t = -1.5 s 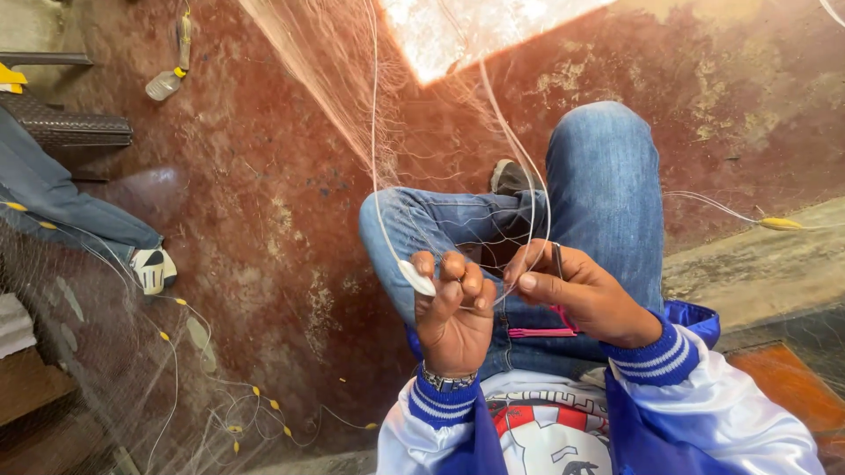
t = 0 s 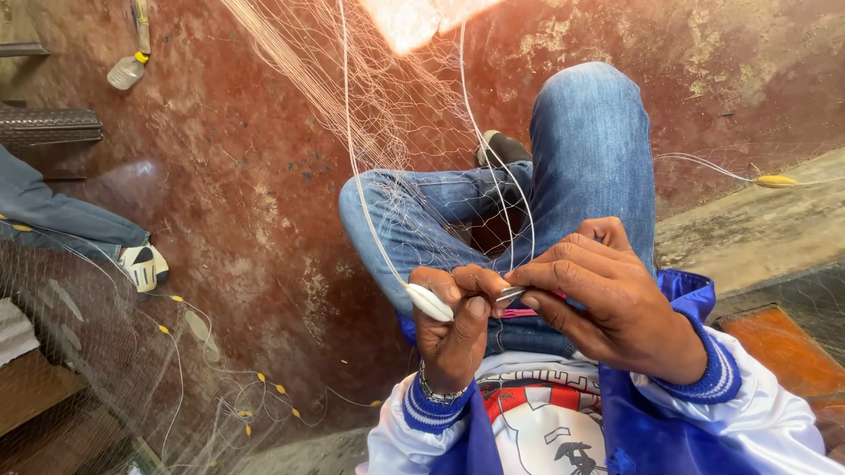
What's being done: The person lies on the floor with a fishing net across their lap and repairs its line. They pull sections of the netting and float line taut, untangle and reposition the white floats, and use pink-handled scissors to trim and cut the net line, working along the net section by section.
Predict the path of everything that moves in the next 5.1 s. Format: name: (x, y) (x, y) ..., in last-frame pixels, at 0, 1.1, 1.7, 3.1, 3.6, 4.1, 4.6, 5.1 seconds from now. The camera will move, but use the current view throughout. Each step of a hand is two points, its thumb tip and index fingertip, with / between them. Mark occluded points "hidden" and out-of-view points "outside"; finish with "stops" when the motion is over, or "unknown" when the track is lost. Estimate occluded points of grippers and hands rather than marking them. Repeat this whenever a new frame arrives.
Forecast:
fishing net with white float line: (429, 185) (424, 189) (432, 189) (476, 184) (421, 197) (463, 167) (475, 164) (489, 152)
pink-handled scissors: (535, 293) (542, 291) (540, 292) (550, 277) (655, 261) (732, 169) (729, 158) (740, 153)
left hand: (485, 304)/(451, 296) (493, 315)/(451, 301) (495, 312)/(457, 296) (470, 285)/(449, 271) (218, 304)/(218, 295) (321, 254)/(331, 253) (325, 247)/(333, 243) (332, 249)/(338, 245)
right hand: (526, 300)/(514, 283) (526, 308)/(520, 282) (529, 300)/(517, 280) (511, 297)/(493, 272) (720, 201)/(675, 210) (752, 108)/(771, 83) (754, 96)/(762, 67) (766, 92)/(770, 68)

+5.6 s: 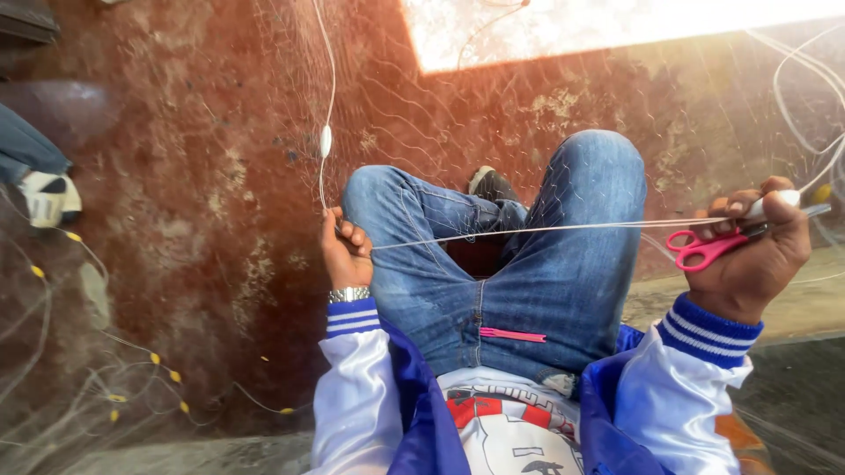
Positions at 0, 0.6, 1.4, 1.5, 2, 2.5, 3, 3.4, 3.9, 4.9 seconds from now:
fishing net with white float line: (515, 172) (507, 179) (480, 188) (477, 186) (489, 204) (486, 194) (436, 195) (433, 193) (428, 195) (433, 188)
pink-handled scissors: (723, 241) (768, 254) (531, 278) (533, 281) (602, 275) (614, 236) (539, 248) (485, 234) (450, 217) (443, 197)
left hand: (324, 213)/(335, 215) (334, 206)/(341, 207) (455, 225)/(466, 221) (442, 213)/(450, 203) (393, 212)/(414, 190) (412, 193)/(413, 197) (390, 190)/(404, 204) (392, 192)/(408, 207) (393, 195)/(407, 210) (409, 195)/(425, 206)
right hand: (774, 199)/(777, 190) (833, 206)/(841, 197) (533, 232)/(508, 238) (539, 231)/(512, 252) (638, 212)/(609, 247) (653, 171)/(632, 198) (539, 215)/(535, 200) (478, 239)/(474, 226) (443, 217)/(446, 213) (439, 198)/(443, 192)

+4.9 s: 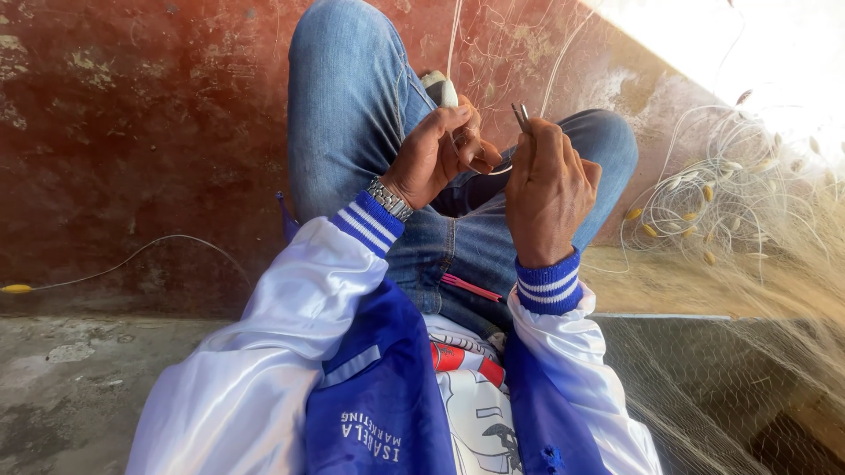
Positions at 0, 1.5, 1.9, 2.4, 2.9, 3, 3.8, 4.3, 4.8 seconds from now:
pink-handled scissors: (526, 135) (525, 148) (524, 147) (521, 144) (521, 151) stops
left hand: (462, 104)/(467, 127) (462, 101)/(473, 120) (464, 108)/(470, 116) (466, 110)/(471, 116) (467, 110)/(473, 116) (468, 110)/(474, 115) (467, 113)/(474, 118) (465, 115)/(474, 119) (445, 95)/(456, 108)
right hand: (524, 134)/(526, 129) (522, 145)/(522, 146) (522, 142)/(521, 142) (518, 143)/(519, 139) (517, 147)/(516, 143) (514, 149)/(515, 146) (514, 153)/(516, 152) (516, 151)/(516, 151) (522, 151)/(521, 147)

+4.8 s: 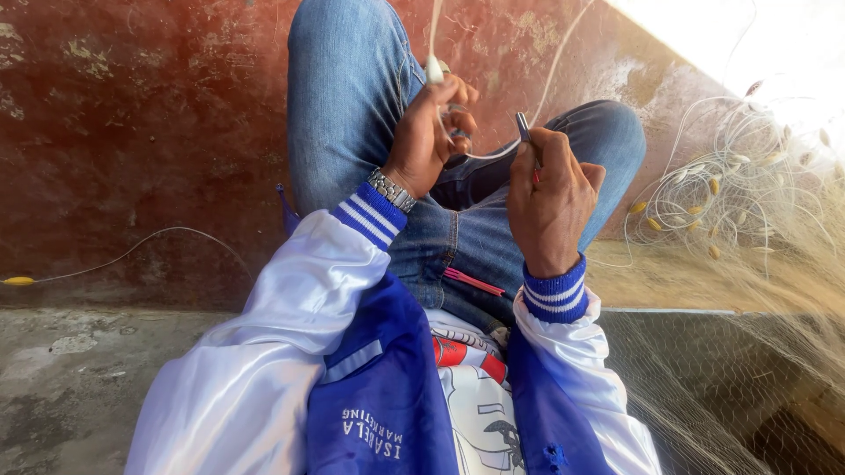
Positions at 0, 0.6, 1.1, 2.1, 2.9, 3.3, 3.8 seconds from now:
fishing net with white float line: (488, 106) (491, 112) (509, 109) (573, 101) (710, 163) (795, 195) (750, 137)
pink-handled scissors: (529, 148) (515, 196) (555, 197) (632, 235) (694, 380) (687, 415) (681, 390)
left hand: (448, 85)/(459, 100) (445, 79)/(450, 94) (461, 82)/(476, 104) (507, 113)/(505, 103) outside outside outside
right hand: (526, 144)/(526, 140) (521, 167)/(517, 155) (570, 168)/(572, 164) (664, 219)/(648, 214) (782, 384)/(774, 364) (835, 458)/(810, 432) (779, 416)/(809, 402)

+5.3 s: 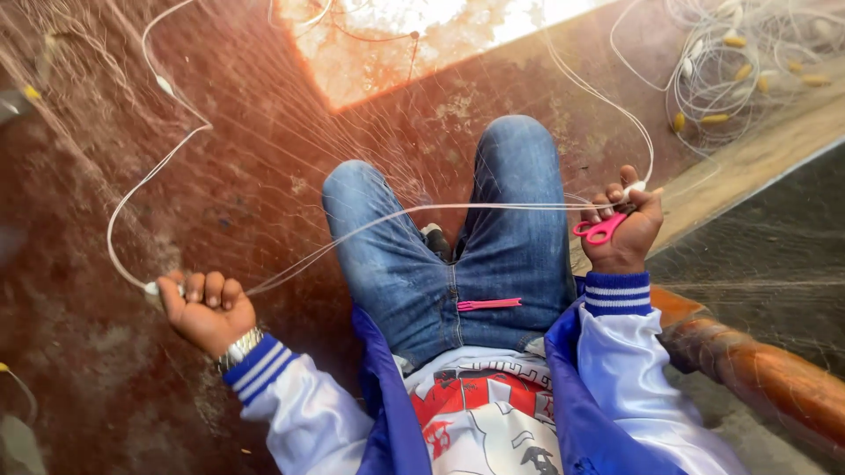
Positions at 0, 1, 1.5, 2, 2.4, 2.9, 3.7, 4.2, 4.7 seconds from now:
fishing net with white float line: (422, 185) (318, 239) (362, 177) (390, 190) (396, 194) (331, 178) (435, 196) (420, 190) (438, 195)
pink-handled scissors: (607, 226) (446, 240) (564, 229) (594, 254) (639, 244) (660, 228) (490, 277) (653, 286) (696, 223)
left hand: (151, 282)/(175, 292) (292, 396)/(313, 381) (162, 282)/(186, 276) (189, 248)/(205, 245) (218, 246)/(224, 236) (272, 229)/(265, 222) (390, 190)/(395, 185) (184, 173)/(193, 173) (234, 249)/(243, 247)
right hand: (638, 190)/(630, 168) (444, 167)/(416, 191) (597, 166)/(585, 163) (633, 191)/(619, 186) (683, 178)/(684, 179) (702, 164)/(697, 179) (490, 229)/(473, 229) (765, 223)/(724, 231) (754, 166)/(754, 156)

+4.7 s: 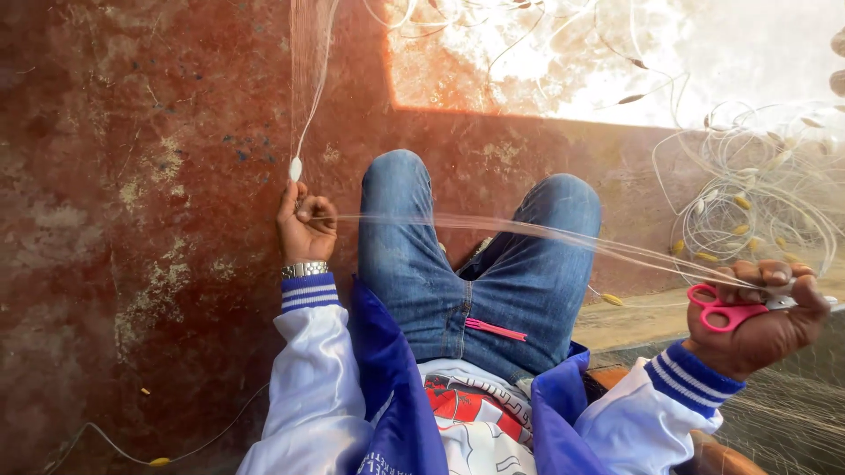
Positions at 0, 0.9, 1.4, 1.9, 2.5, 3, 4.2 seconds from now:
fishing net with white float line: (515, 205) (514, 221) (533, 222) (484, 168) (557, 203) (555, 235) (512, 230)
pink-handled scissors: (737, 310) (763, 313) (793, 345) (742, 297) (549, 303) (718, 406) (747, 367)
left hand: (286, 184)/(296, 186) (324, 192)/(332, 191) (314, 202)/(316, 189) (347, 195)/(353, 188) (530, 235)/(524, 235) (324, 68)/(332, 64) (277, 110)/(292, 112)
right hand: (807, 277)/(809, 268) (762, 310)/(754, 315) (839, 320)/(830, 331) (722, 298)/(728, 289) (551, 251)/(546, 225) outside (802, 350)/(804, 354)

